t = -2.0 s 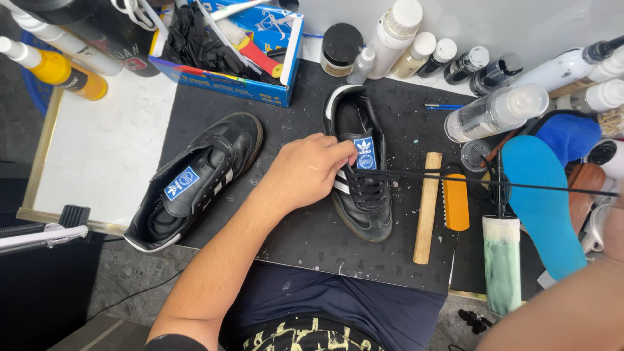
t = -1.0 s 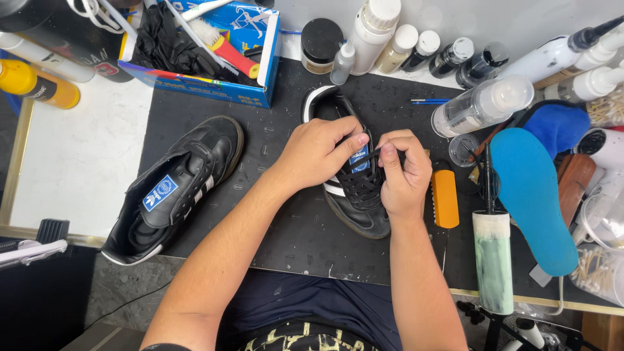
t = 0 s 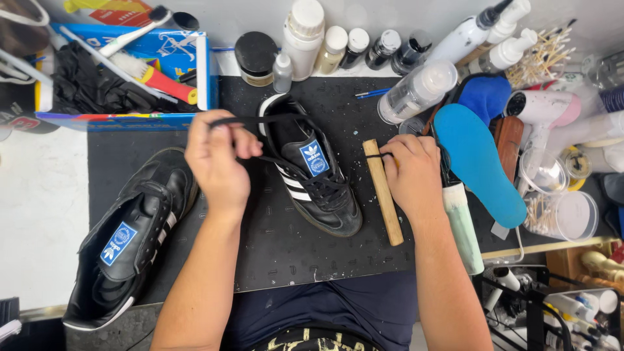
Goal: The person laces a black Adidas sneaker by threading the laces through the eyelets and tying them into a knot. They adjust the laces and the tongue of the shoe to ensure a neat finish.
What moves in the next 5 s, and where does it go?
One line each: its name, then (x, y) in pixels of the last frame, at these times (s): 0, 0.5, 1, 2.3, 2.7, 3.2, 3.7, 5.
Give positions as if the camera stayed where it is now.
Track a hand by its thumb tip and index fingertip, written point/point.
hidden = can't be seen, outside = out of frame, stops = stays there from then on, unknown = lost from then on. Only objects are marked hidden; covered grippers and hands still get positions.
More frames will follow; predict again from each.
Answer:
black shoelace: (314, 171) (313, 183) (319, 175) (319, 183) (318, 184) (341, 175) (340, 174) (319, 171)
left hand: (223, 123)/(235, 123) (259, 134)/(232, 100) (309, 174)/(314, 151) (258, 181)/(254, 166) (183, 241)/(202, 222) (327, 167)/(323, 157) (329, 173)/(327, 162) (280, 153)/(276, 152)
right hand: (388, 159)/(385, 151) (387, 177)/(383, 153) (389, 193)/(380, 178) (352, 155)/(354, 150) (354, 153)/(350, 145) (353, 154)/(350, 152) (350, 155)/(349, 153) (349, 172)/(328, 154)

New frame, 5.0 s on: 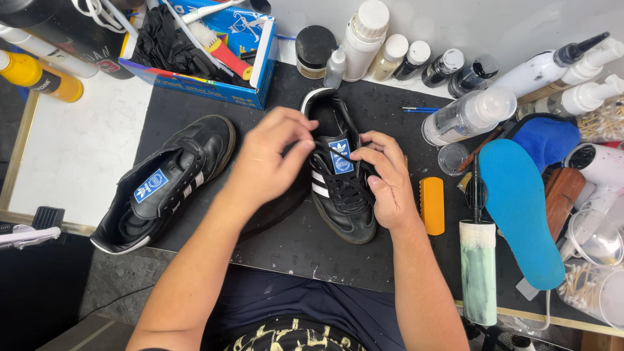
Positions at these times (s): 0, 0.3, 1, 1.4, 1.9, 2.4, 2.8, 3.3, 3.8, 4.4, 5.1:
black shoelace: (341, 171) (325, 163) (302, 158) (351, 185) (348, 181) (349, 183) (345, 185) (338, 179) (338, 174) (336, 171) (330, 154)
left hand: (307, 144)/(304, 142) (250, 124)/(264, 131) outside/(9, 94) (345, 196)/(341, 181) (344, 180)/(339, 177) (342, 175)/(337, 165) (337, 180)/(329, 159) (334, 158)/(317, 155) (330, 156)/(312, 159) (321, 148)/(303, 145) (324, 138)/(318, 128)
right hand: (370, 180)/(355, 157) (369, 183)/(353, 159) (366, 184)/(354, 162) (366, 176)/(367, 167) (354, 182)/(357, 169) (361, 175)/(358, 178) (360, 175)/(356, 177) (359, 171)/(355, 174) (353, 161)/(343, 154) (351, 151)/(350, 158) (327, 191)/(337, 171)

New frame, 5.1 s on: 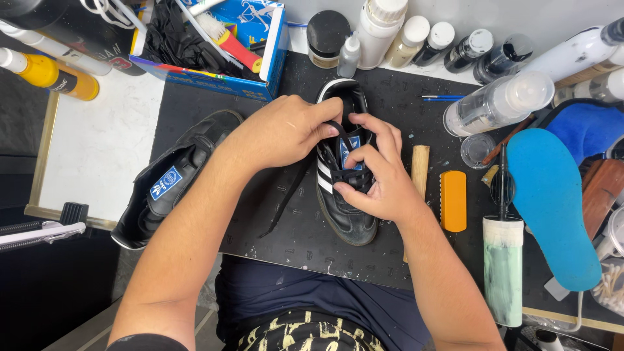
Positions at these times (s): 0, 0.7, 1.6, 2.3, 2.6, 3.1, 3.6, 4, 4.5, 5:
black Adidas sneaker: (347, 163) (343, 162) (334, 165) (327, 168) (330, 164) (335, 164) stops
black shoelace: (343, 148) (333, 142) (339, 168) (328, 172) (321, 175) (327, 172) (337, 175) (336, 168) (361, 165) (385, 163)
left hand: (337, 131)/(330, 121) (306, 117)/(310, 115) (213, 155)/(204, 155) (249, 187)/(249, 155) (252, 185)/(259, 164) (322, 167)/(313, 154) (333, 161)/(335, 125) (333, 152)/(331, 143) (337, 152)/(336, 149) (334, 149)/(330, 145)
right hand: (339, 187)/(351, 166) (340, 180)/(354, 147) (528, 163)/(516, 177) (337, 173)/(337, 161) (344, 171)/(344, 164) (342, 171)/(344, 160) (343, 165)/(337, 153) (344, 154)/(341, 149) (460, 133)/(451, 141) outside

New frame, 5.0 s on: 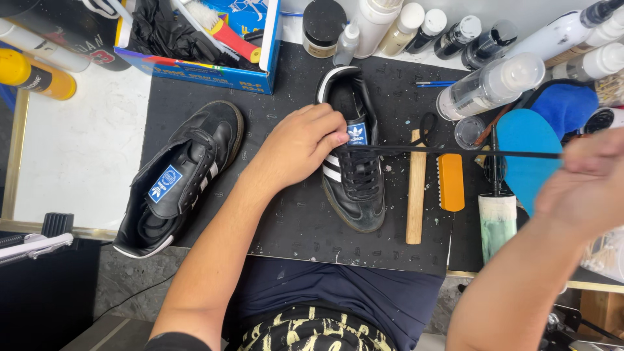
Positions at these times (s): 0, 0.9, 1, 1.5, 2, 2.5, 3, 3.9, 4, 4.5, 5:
black shoelace: (390, 149) (366, 151) (364, 151) (367, 143) (377, 138) (360, 174) (341, 149) (368, 155) (366, 157) (352, 165) (418, 148)
left hand: (347, 136)/(341, 132) (345, 152)/(343, 145) (345, 152)/(341, 149) (348, 149)/(341, 153) (359, 160)/(360, 128) (372, 179)/(383, 157) (292, 140)/(298, 117) (348, 157)/(345, 134) (348, 158)/(346, 138) (358, 172)/(362, 149) (369, 176)/(367, 165)
right hand: outside (383, 124)/(386, 132) (385, 125)/(386, 132) (394, 119)/(393, 130) (373, 141)/(400, 126) (437, 180)/(410, 128) (358, 168)/(375, 116) (409, 138)/(410, 108) (416, 157)/(409, 129) (396, 143)/(394, 131) (501, 111)/(499, 98)

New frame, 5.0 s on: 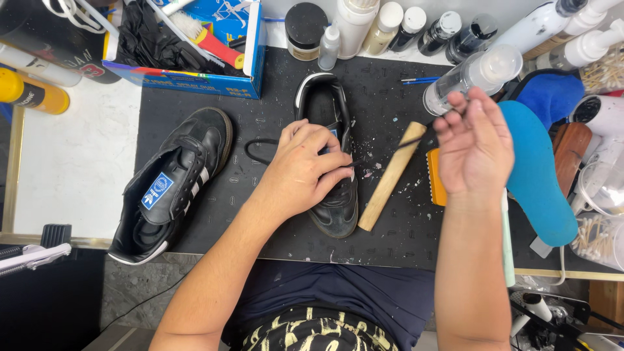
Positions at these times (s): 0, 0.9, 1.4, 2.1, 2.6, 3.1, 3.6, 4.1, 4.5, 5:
black shoelace: (400, 146) (343, 158) (338, 162) (308, 140) (297, 134) (331, 159) (336, 164) (336, 158) (338, 168) (337, 168)
wooden-handled brush: (392, 176) (367, 174) stops
left hand: (349, 175)/(346, 165) (330, 154)/(331, 144) (334, 159)/(332, 146) (244, 105)/(248, 107) (68, 55)/(82, 58) (322, 137)/(314, 122) (332, 162)/(330, 153) (328, 160)/(324, 148) (335, 153)/(337, 151) (337, 156)/(333, 156)
right hand: (477, 105)/(475, 93) (359, 159)/(359, 148) (344, 159)/(352, 154) (343, 137)/(339, 138) (343, 137)/(341, 141) (349, 147)/(341, 140) (347, 157)/(346, 148) (348, 151)/(345, 140) (357, 144)/(348, 117) (355, 145)/(345, 124)

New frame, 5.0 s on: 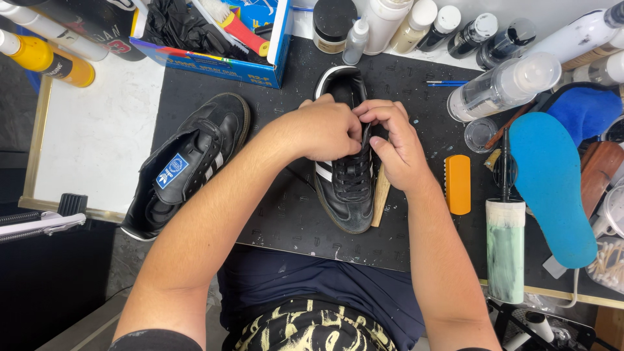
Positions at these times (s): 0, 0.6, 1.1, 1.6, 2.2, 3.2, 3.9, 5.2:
black shoelace: (352, 164) (309, 125) (317, 140) (335, 148) (332, 155) (337, 154) (351, 135) (350, 137)
left hand: (354, 151)/(349, 151) outside/(132, 6) (163, 20)/(205, 49) (134, 91)/(151, 75) (314, 139)/(304, 125) (328, 138)/(328, 124) (324, 128)/(322, 130) (330, 139)/(324, 130)
right hand: (373, 142)/(365, 119) (325, 161)/(316, 136) (341, 166)/(340, 167) (459, 124)/(452, 127) (338, 143)/(334, 132) (338, 141)/(335, 131) (431, 102)/(424, 104) (381, 110)/(388, 115)

